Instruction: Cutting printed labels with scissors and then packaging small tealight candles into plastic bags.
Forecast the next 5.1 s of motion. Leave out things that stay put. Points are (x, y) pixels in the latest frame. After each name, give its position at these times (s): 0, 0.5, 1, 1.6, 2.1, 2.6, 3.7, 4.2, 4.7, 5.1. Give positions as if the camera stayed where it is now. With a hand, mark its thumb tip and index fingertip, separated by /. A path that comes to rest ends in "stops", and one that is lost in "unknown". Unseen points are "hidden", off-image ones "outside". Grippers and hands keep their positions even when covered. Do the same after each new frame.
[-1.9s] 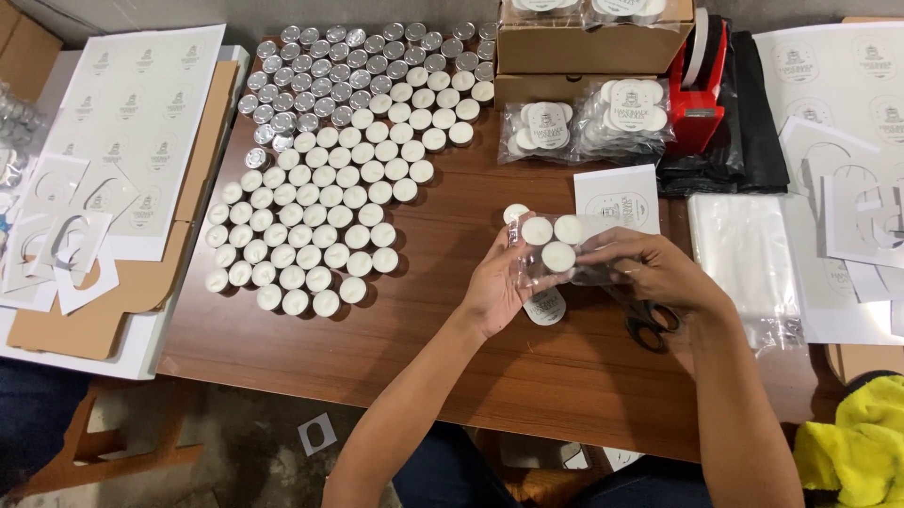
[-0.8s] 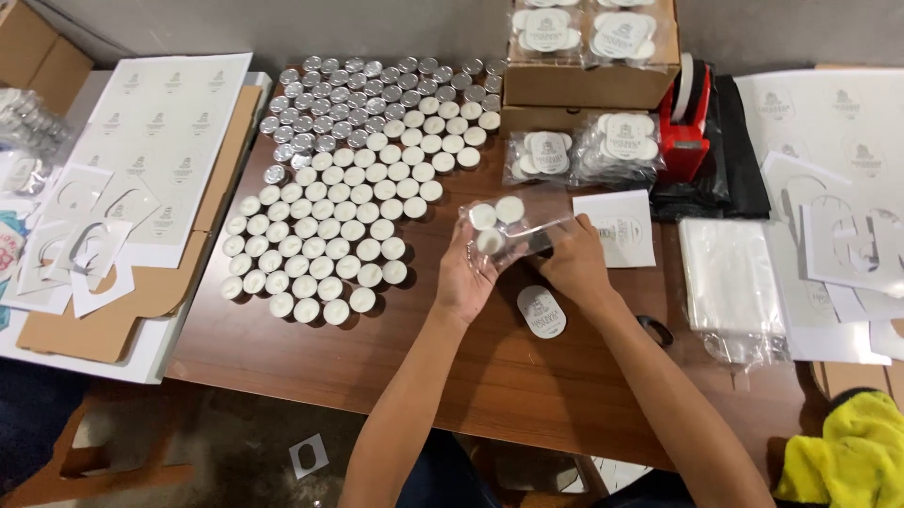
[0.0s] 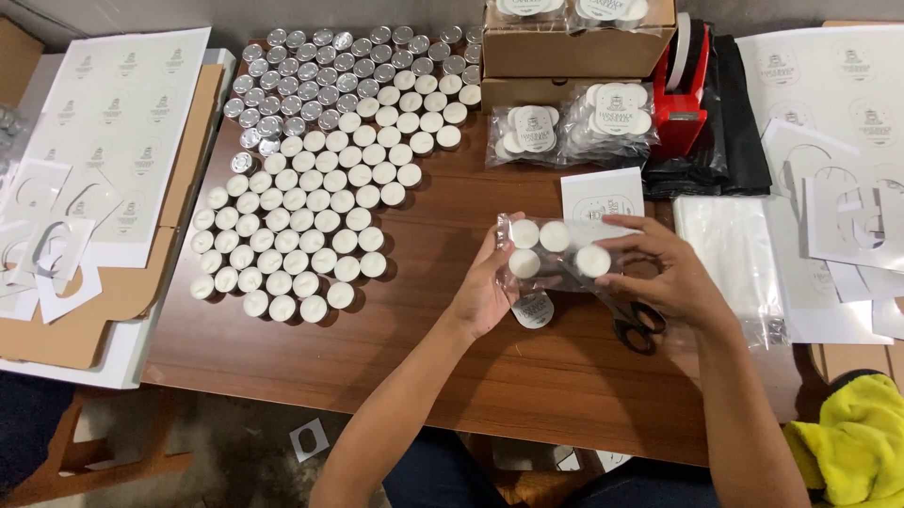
clear plastic bag of tealight candles: (551, 253) (553, 259) (552, 258) (541, 247) (569, 262) (571, 257) (503, 219) (524, 241) stops
white tealight candle: (593, 261) (567, 271) (563, 271) (562, 260) (597, 262) hidden hidden hidden hidden hidden
oval printed paper label: (531, 306) (531, 306) (531, 306) (531, 306) (531, 306) (531, 306) (521, 292) (604, 249) (557, 180) (537, 219)
left hand: (510, 241)/(522, 216) (523, 250)/(524, 222) (531, 258)/(527, 225) (527, 252)/(523, 224) (541, 260)/(539, 239) (550, 259)/(561, 246) (470, 217)/(481, 196) (501, 228)/(514, 208) (511, 233)/(523, 210) (511, 234)/(522, 210)
right hand: (597, 284)/(597, 245) (584, 285)/(587, 262) (592, 269)/(581, 260) (576, 252)/(575, 246) (600, 251)/(604, 237) (604, 244)/(602, 242) (518, 311)/(538, 277) (608, 247)/(609, 215) (579, 167)/(577, 154) (562, 197)/(551, 190)

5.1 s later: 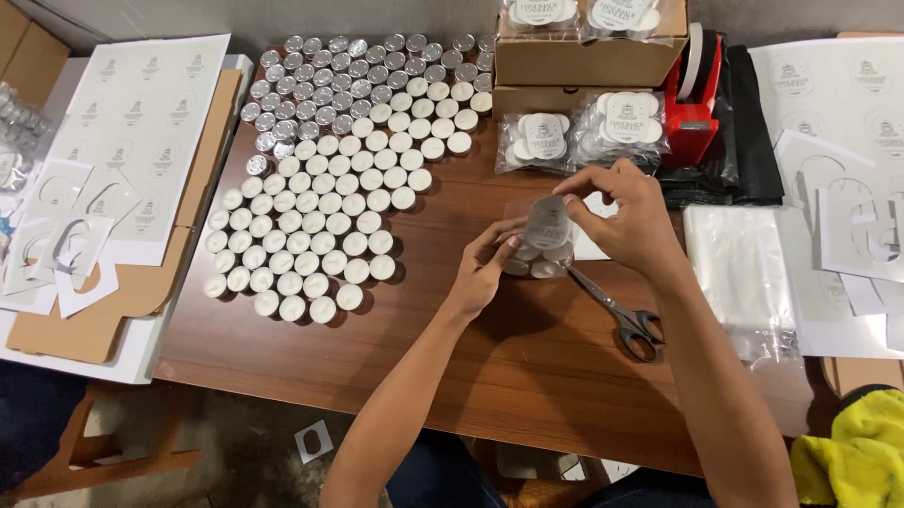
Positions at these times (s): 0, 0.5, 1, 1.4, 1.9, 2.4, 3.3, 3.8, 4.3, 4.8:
clear plastic bag of tealight candles: (538, 247) (536, 249) (540, 250) (540, 253) (539, 255) (534, 246) (553, 252) (559, 262) (570, 260) (566, 266)
oval printed paper label: (547, 223) (539, 241) (543, 243) (539, 250) (538, 258) (535, 254) (553, 260) (559, 268) (570, 269) (567, 274)
left hand: (520, 237)/(532, 214) (519, 236)/(533, 218) (525, 271)/(534, 223) (516, 270)/(531, 221) (525, 246)/(536, 223) (520, 233)/(531, 228) (540, 238)/(552, 224) (547, 246)/(560, 239) (542, 255)/(540, 251) (541, 259)/(535, 258)
right hand: (572, 201)/(562, 195) (566, 221)/(560, 219) (566, 222)/(554, 219) (554, 236)/(543, 220) (538, 243)/(548, 244) (584, 219)/(588, 189) (578, 245)/(583, 235) (586, 251)/(586, 247) (604, 250)/(599, 259) (605, 250)/(602, 257)

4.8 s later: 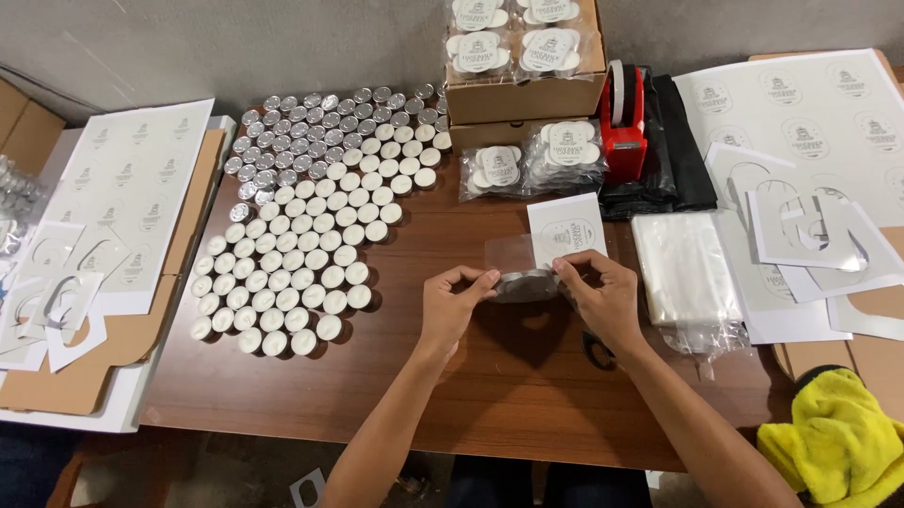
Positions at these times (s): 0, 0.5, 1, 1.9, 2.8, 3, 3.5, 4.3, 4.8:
clear plastic bag of tealight candles: (524, 279) (526, 284) (528, 286) (524, 280) (506, 265) (502, 262) stops
oval printed paper label: (525, 286) (529, 292) (528, 292) (527, 277) (510, 261) (503, 257) stops
left hand: (500, 275)/(495, 275) (497, 289)/(493, 299) (488, 282)/(487, 278) (532, 290)/(523, 277) (515, 272)/(509, 267) (509, 269)/(504, 263) (507, 269)/(501, 260) stops
right hand: (557, 262)/(556, 269) (562, 272)/(566, 261) (539, 292)/(543, 278) (543, 275)/(550, 271) (631, 123)/(638, 148) (620, 130)/(639, 132) (639, 121)/(639, 143) (629, 148)/(630, 156) (630, 157)/(625, 168)

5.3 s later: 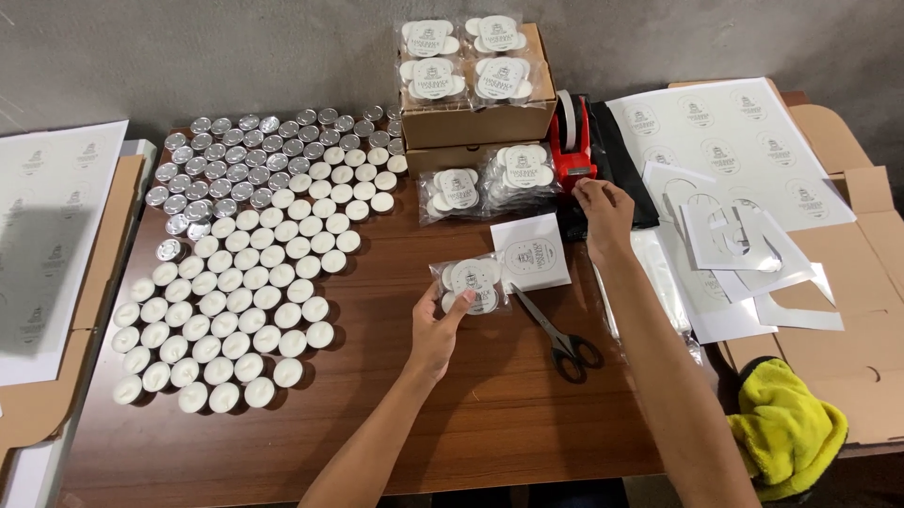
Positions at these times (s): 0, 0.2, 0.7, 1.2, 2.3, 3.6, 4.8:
clear plastic bag of tealight candles: (469, 285) (471, 287) (472, 287) (515, 315) (521, 336) (521, 336) (495, 290)
oval printed paper label: (473, 281) (473, 282) (475, 283) hidden hidden hidden (497, 286)
left hand: (480, 292)/(473, 282) (480, 292)/(473, 282) (482, 293)/(472, 288) (498, 327)/(500, 313) (517, 334)/(522, 337) (511, 341)/(530, 332) (476, 293)/(479, 290)
right hand: (581, 180)/(579, 190) (581, 180)/(581, 191) (578, 181)/(579, 192) (579, 203)/(571, 213) (518, 320)/(515, 321) (528, 364)/(516, 324) (510, 293)/(511, 279)

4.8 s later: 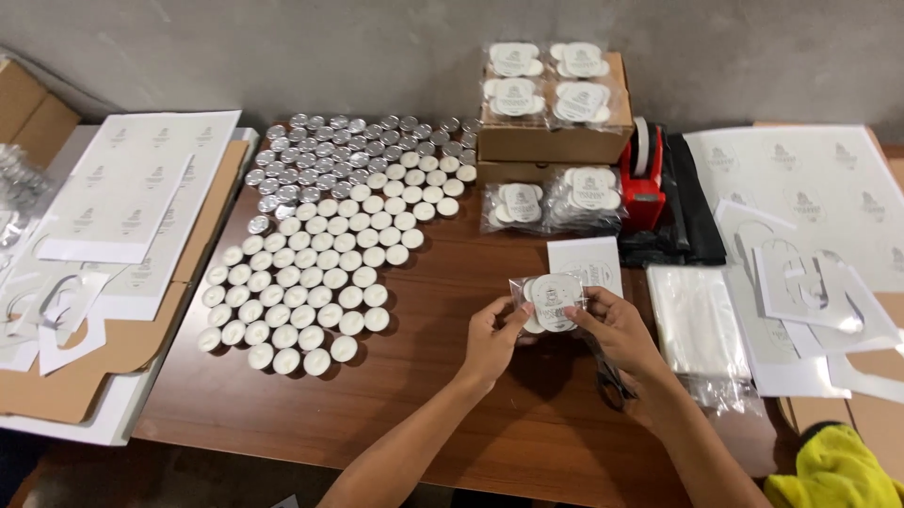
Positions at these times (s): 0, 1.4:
clear plastic bag of tealight candles: (549, 302) (514, 197)
oval printed paper label: (552, 298) (517, 193)
left hand: (531, 301)/(533, 300) (496, 294)/(506, 296)
right hand: (564, 306)/(567, 294) (510, 228)/(513, 202)

